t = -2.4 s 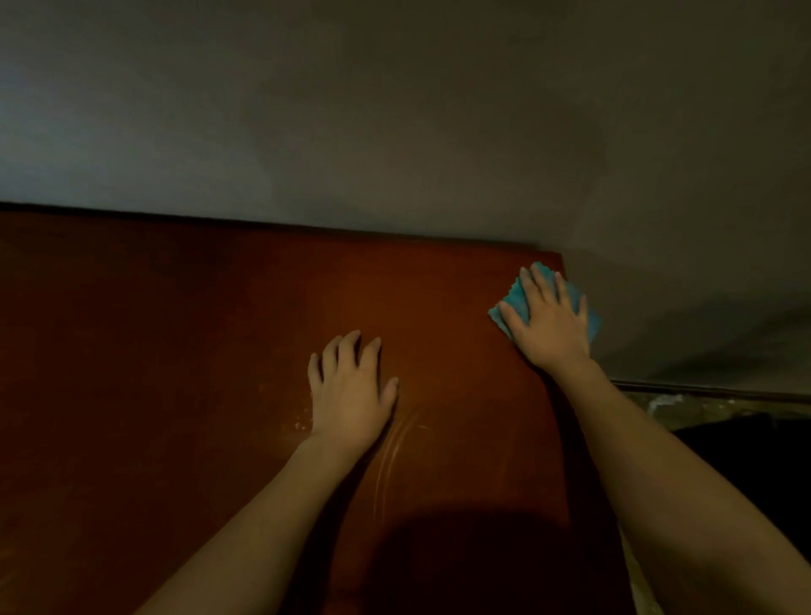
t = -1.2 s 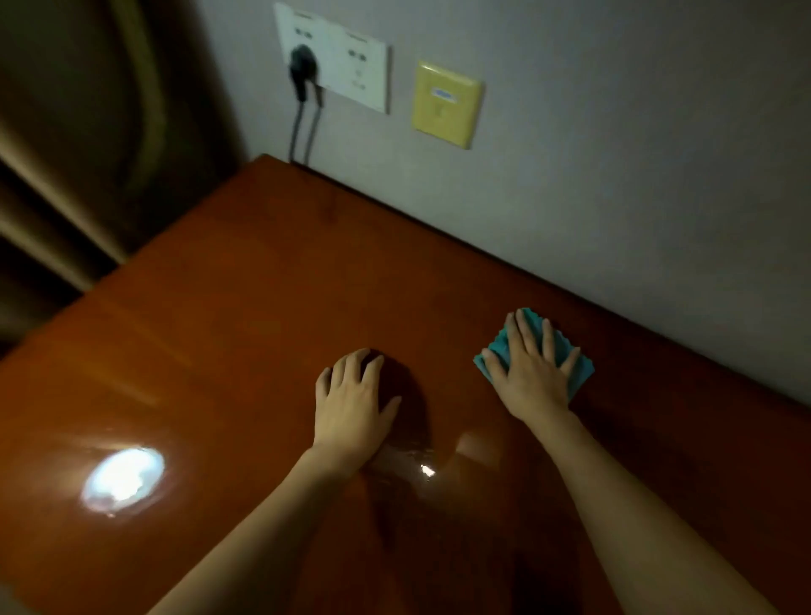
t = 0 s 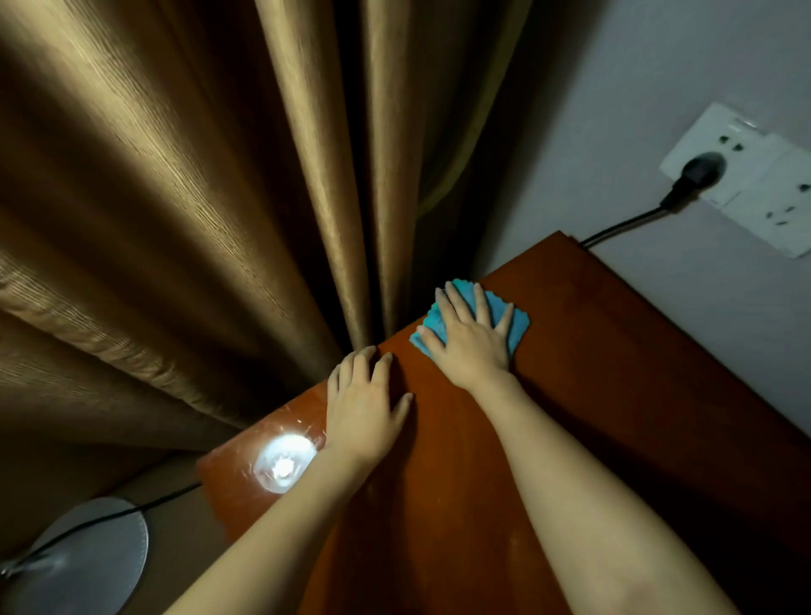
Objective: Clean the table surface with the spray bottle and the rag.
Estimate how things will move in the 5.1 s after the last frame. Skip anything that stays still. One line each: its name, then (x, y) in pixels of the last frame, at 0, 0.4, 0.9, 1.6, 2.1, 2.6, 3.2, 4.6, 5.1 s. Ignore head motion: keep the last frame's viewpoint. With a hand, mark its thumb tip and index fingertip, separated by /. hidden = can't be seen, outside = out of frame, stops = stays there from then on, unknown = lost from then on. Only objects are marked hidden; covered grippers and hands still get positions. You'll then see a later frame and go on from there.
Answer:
blue rag: (470, 323) (590, 438) outside outside hidden outside (729, 562) (543, 518) outside
left hand: (413, 388)/(389, 344) (510, 494)/(486, 432) outside outside outside outside (592, 584)/(566, 507) (486, 584)/(459, 509) outside
right hand: (426, 323)/(444, 285) (539, 436)/(564, 386) outside outside unknown

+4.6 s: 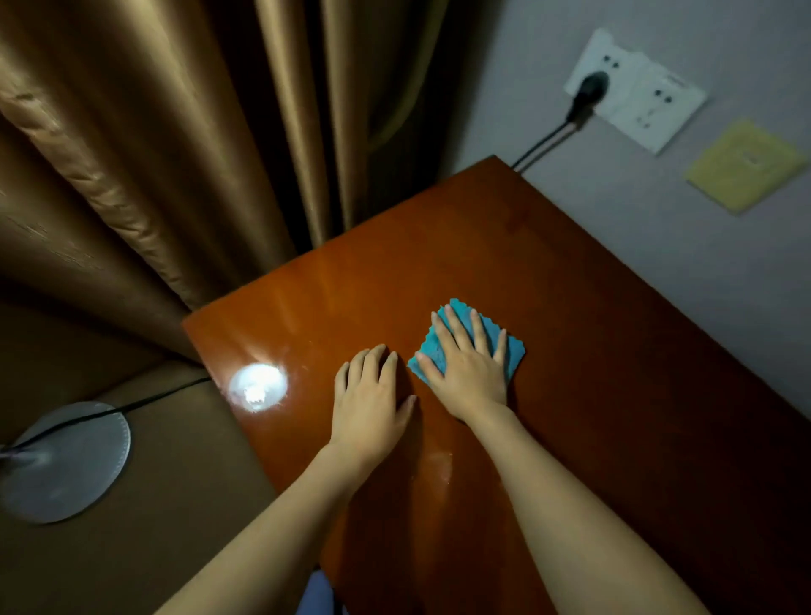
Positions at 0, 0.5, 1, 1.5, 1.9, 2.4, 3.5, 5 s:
blue rag: (466, 347) outside outside outside outside (717, 594) (323, 260) outside
left hand: (421, 389)/(401, 343) outside/(661, 577) outside outside outside (586, 558)/(573, 490) (267, 314)/(251, 278) outside
right hand: (428, 356)/(444, 313) (721, 614)/(742, 557) outside outside outside (643, 546)/(672, 500) (276, 265)/(287, 231) outside

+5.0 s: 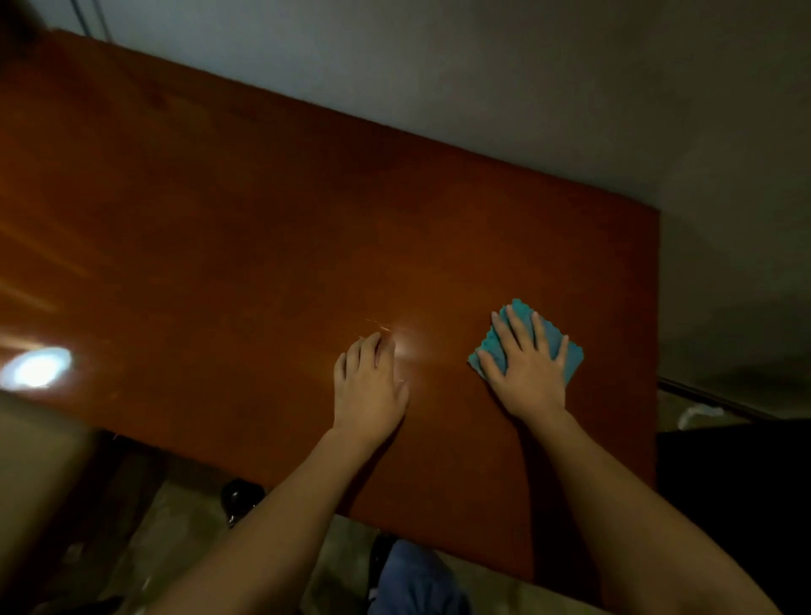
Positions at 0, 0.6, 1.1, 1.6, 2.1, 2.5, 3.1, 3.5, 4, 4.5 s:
blue rag: (526, 350) (636, 427) (521, 405) (221, 291) outside outside outside (1, 315) (277, 408) (551, 505)
left hand: (413, 368)/(394, 327) (487, 419)/(474, 365) (381, 387)/(365, 338) (124, 323)/(99, 283) outside outside outside outside (189, 367)/(158, 328) (423, 404)/(407, 354)
right hand: (487, 351)/(501, 311) (600, 423)/(613, 381) (471, 401)/(494, 353) (154, 300)/(189, 260) outside outside outside outside (227, 429)/(265, 361) (497, 499)/(541, 443)

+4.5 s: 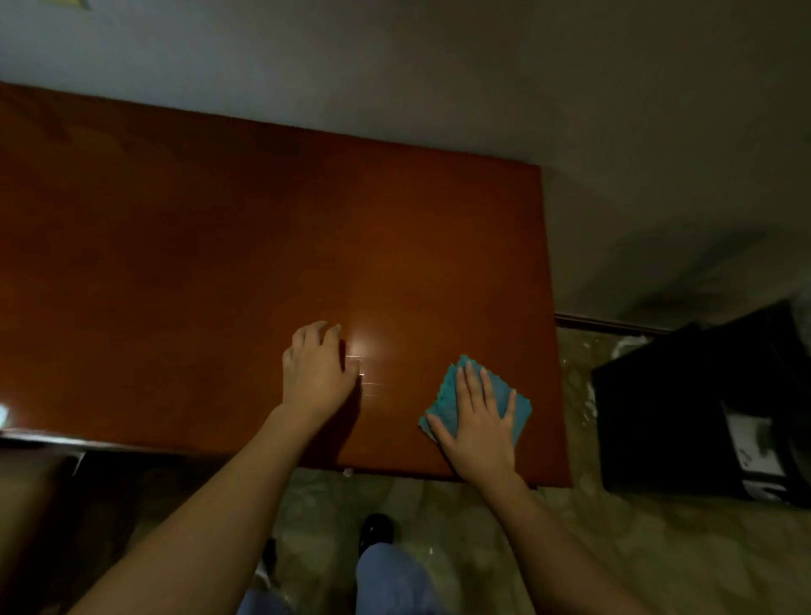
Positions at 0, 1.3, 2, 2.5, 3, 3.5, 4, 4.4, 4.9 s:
blue rag: (475, 408) (161, 345) outside outside outside (210, 397) (468, 433) (546, 424) outside
left hand: (356, 351)/(337, 313) (24, 367)/outside outside outside outside (88, 424)/(69, 385) (355, 401)/(350, 359) (514, 372)/(512, 333) outside/(797, 451)
right hand: (429, 412)/(464, 365) (80, 370)/(131, 309) outside outside outside (162, 418)/(194, 358) (418, 428)/(457, 379) (516, 423)/(531, 407) outside

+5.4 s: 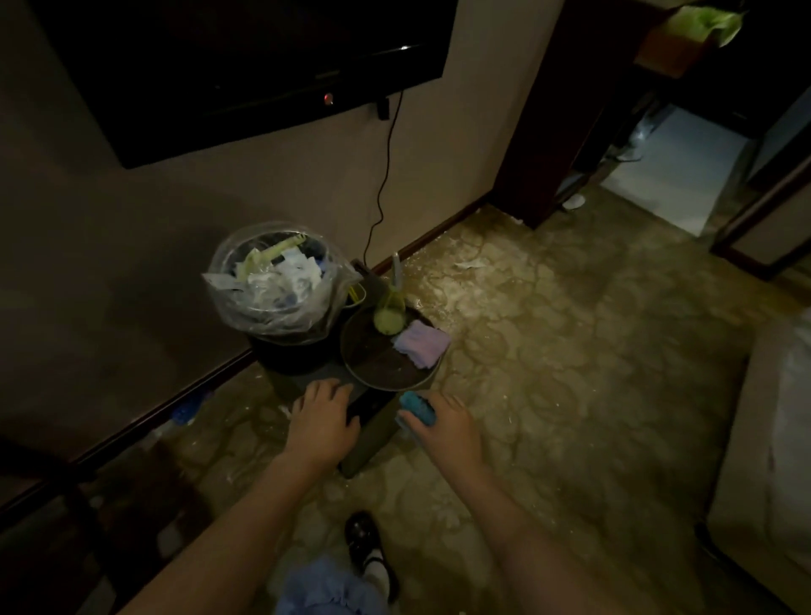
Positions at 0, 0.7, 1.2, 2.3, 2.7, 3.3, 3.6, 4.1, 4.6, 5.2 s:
blue rag: (419, 408) (398, 348) (374, 368) (387, 360) (389, 362) (389, 362) hidden hidden hidden hidden
light purple rag: (422, 344) (422, 344) (422, 344) (416, 340) (422, 323) (241, 398) outside hidden hidden hidden
left hand: (359, 408)/(349, 372) (370, 360)/(355, 350) (361, 391)/(347, 386) (395, 357)/(383, 347) (393, 340)/(377, 329) (148, 501)/(87, 483) outside unknown
right hand: (399, 408)/(415, 394) (389, 351)/(393, 341) (372, 374)/(371, 361) (417, 343)/(412, 340) (422, 323)/(415, 324) (235, 425)/(211, 411) outside unknown

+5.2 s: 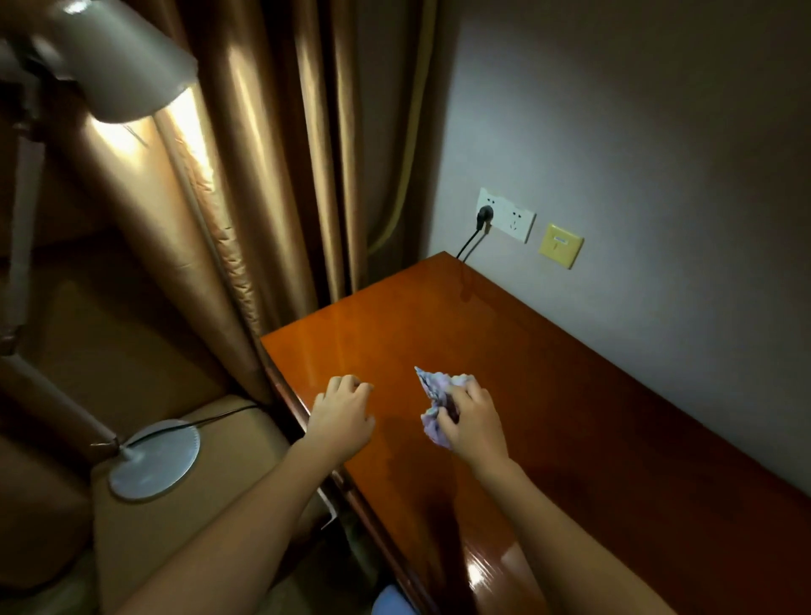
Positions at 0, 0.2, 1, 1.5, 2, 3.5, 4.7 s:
light purple rag: (444, 403) (428, 360) (410, 321) (441, 291) (438, 277) (390, 292) (357, 306)
left hand: (373, 400)/(373, 369) (364, 352)/(363, 329) (370, 330)/(370, 313) (400, 309)/(399, 302) (405, 303)/(404, 293) (348, 332)/(346, 316) (315, 348)/(313, 331)
right hand: (443, 401)/(443, 378) (431, 358)/(430, 344) (394, 325)/(397, 330) (426, 277)/(445, 282) (423, 273)/(435, 272) (367, 298)/(374, 283) (332, 313)/(338, 295)

